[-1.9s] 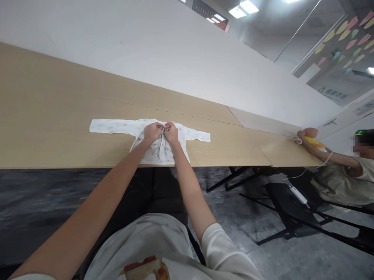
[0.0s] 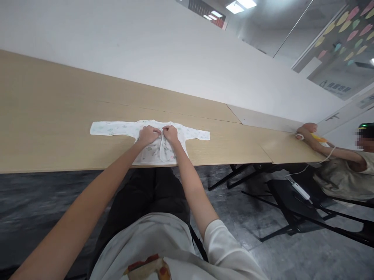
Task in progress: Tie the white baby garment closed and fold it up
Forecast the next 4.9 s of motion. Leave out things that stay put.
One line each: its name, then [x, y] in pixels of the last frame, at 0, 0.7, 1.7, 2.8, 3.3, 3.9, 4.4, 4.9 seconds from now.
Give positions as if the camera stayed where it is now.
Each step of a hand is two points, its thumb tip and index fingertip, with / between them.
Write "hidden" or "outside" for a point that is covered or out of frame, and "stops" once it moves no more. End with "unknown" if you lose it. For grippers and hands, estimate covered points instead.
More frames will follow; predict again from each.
left hand: [157, 134]/[160, 134] [163, 136]/[164, 135] [162, 135]/[162, 134] [158, 136]/[160, 135] [159, 134]/[156, 143] [163, 145]/[163, 145] [162, 145]/[162, 144] [161, 147]/[162, 142]
right hand: [165, 131]/[161, 131] [166, 134]/[163, 130] [164, 137]/[162, 133] [164, 136]/[163, 135] [159, 144]/[159, 139] [166, 145]/[163, 138] [165, 146]/[161, 142] [166, 146]/[163, 142]

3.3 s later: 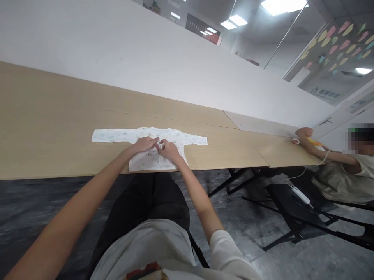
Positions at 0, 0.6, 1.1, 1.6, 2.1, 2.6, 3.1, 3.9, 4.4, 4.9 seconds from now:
white patterned baby garment: [158, 149] [159, 150] [159, 150] [159, 150] [158, 149] [160, 148] [158, 149] [157, 147] [155, 112] [158, 148]
left hand: [158, 140]/[156, 148] [162, 151]/[162, 151] [161, 151]/[162, 150] [160, 153]/[161, 148] [158, 151]/[161, 148] [163, 146]/[165, 143] [155, 140]/[156, 133] [136, 125]/[133, 125] [114, 101]/[110, 99] [103, 149]/[113, 147]
right hand: [158, 150]/[159, 145] [166, 151]/[162, 144] [164, 152]/[160, 148] [165, 152]/[162, 148] [164, 151]/[163, 149] [158, 162]/[160, 160] [162, 149]/[164, 145] [186, 134]/[182, 134] [190, 107]/[192, 111] [193, 153]/[190, 154]

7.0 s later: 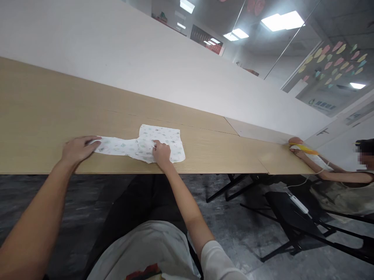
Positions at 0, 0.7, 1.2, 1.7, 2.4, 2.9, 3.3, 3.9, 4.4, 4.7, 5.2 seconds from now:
left hand: [99, 141]/[98, 139] [103, 138]/[97, 135] [151, 153]/[148, 139] [138, 154]/[142, 153] [135, 151]/[136, 147] [137, 154]/[141, 154] [137, 156]/[141, 154] [132, 144]/[139, 143] [144, 135]/[140, 128] [144, 140]/[137, 129] [143, 138]/[139, 125]
right hand: [156, 148]/[153, 142] [149, 149]/[148, 152] [154, 142]/[151, 138] [168, 144]/[165, 139] [180, 145]/[177, 145] [185, 156]/[178, 153] [185, 157]/[178, 155] [188, 148]/[184, 150] [181, 142]/[180, 142] [182, 143]/[181, 139] [182, 142]/[180, 138]

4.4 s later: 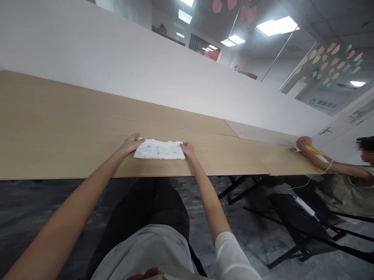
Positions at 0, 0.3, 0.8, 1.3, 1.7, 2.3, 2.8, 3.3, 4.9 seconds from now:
white patterned baby garment: [160, 149] [160, 149] [160, 147] [160, 147] [160, 147] [161, 149] [161, 150] [162, 146] [170, 155]
left hand: [145, 139]/[141, 133] [145, 145]/[138, 134] [144, 142]/[140, 129] [143, 142]/[140, 132] [145, 142]/[145, 139] [145, 140]/[144, 141] [142, 139]/[142, 141] [144, 134]/[144, 135] [131, 139]/[130, 135]
right hand: [181, 145]/[180, 145] [182, 146]/[181, 142] [182, 145]/[180, 141] [183, 146]/[182, 142] [184, 148]/[179, 141] [182, 143]/[180, 143] [183, 142]/[180, 143] [182, 138]/[182, 138] [197, 140]/[198, 141]

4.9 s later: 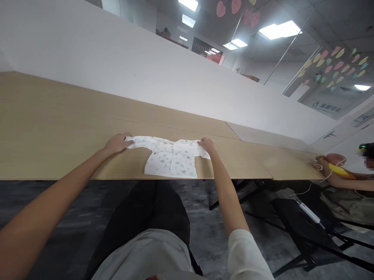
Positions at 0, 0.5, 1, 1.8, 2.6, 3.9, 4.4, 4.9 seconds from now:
white patterned baby garment: [171, 158] [164, 158] stops
left hand: [133, 140]/[132, 137] [112, 144]/[114, 142] [130, 141]/[133, 139] [166, 144]/[166, 144] [166, 143]/[167, 144] [166, 149]/[165, 150] stops
right hand: [199, 143]/[200, 144] [199, 148]/[200, 148] [194, 143]/[192, 142] [171, 144]/[167, 142] [171, 144]/[169, 141] [170, 151]/[166, 149] [171, 149]/[170, 144] [173, 149]/[173, 145]

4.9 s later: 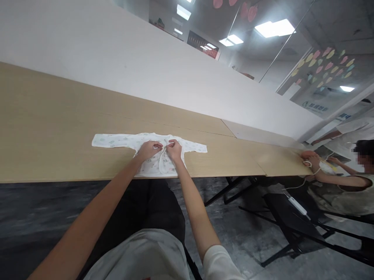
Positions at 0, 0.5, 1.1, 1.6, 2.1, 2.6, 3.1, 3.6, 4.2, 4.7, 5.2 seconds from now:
left hand: [162, 148]/[163, 148] [161, 156]/[161, 157] unknown
right hand: [168, 147]/[167, 142] [168, 148]/[166, 144] [164, 159]/[161, 154] [164, 157]/[164, 153] [171, 153]/[170, 149] [160, 140]/[161, 142] [167, 144]/[163, 140] [165, 141]/[161, 139] stops

